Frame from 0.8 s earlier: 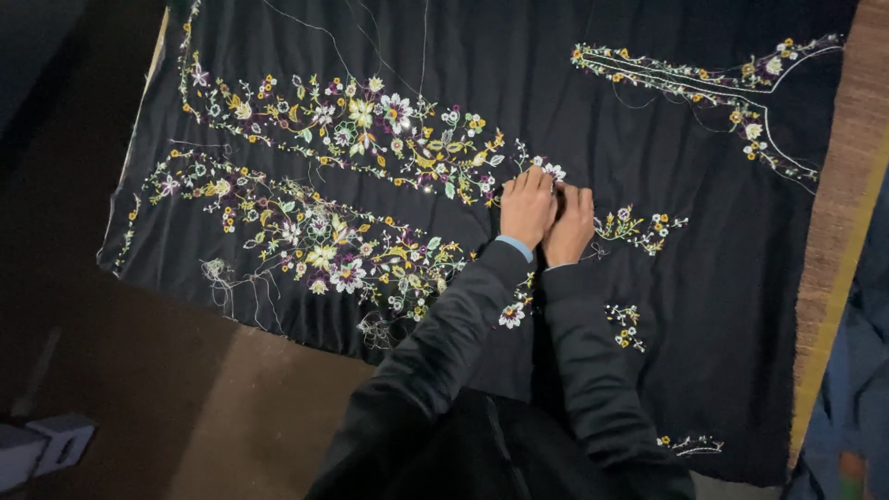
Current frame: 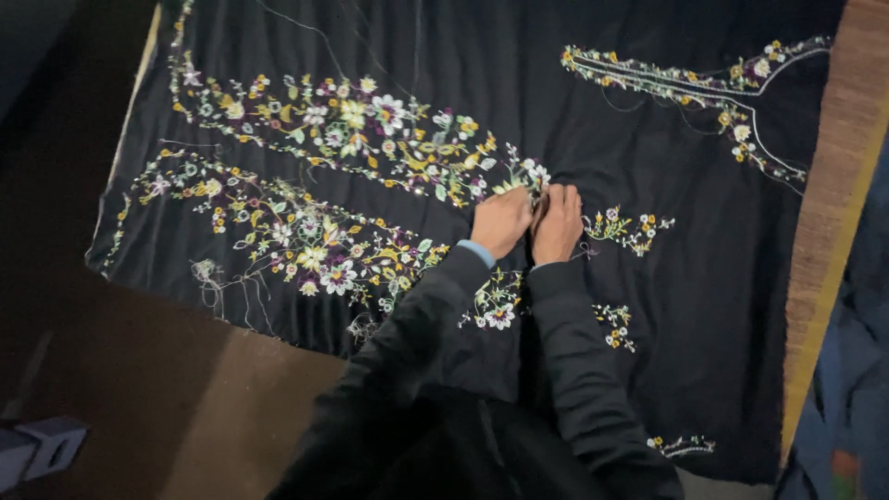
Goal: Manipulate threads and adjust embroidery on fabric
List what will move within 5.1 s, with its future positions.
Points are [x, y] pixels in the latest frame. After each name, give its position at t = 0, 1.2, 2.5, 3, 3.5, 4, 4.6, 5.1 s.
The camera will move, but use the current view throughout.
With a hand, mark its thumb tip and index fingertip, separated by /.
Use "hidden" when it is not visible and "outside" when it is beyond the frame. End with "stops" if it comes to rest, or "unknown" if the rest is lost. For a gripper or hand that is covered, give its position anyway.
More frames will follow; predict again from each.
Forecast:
black floral embroidered fabric: [472, 142] [464, 139] [437, 138] [446, 125] [439, 120] [435, 113] [450, 134] [430, 121]
left hand: [528, 203]/[521, 208] [515, 204]/[515, 194] [356, 177]/[332, 138] [278, 126]/[240, 91] [288, 120]/[254, 81] [304, 122]/[275, 83] [342, 157]/[333, 117] [313, 149]/[284, 104]
right hand: [543, 197]/[547, 193] [545, 194]/[548, 192] [472, 213]/[485, 185] [479, 205]/[491, 175] [467, 193]/[480, 164] [467, 187]/[481, 158] [476, 200]/[492, 177] [471, 199]/[486, 171]

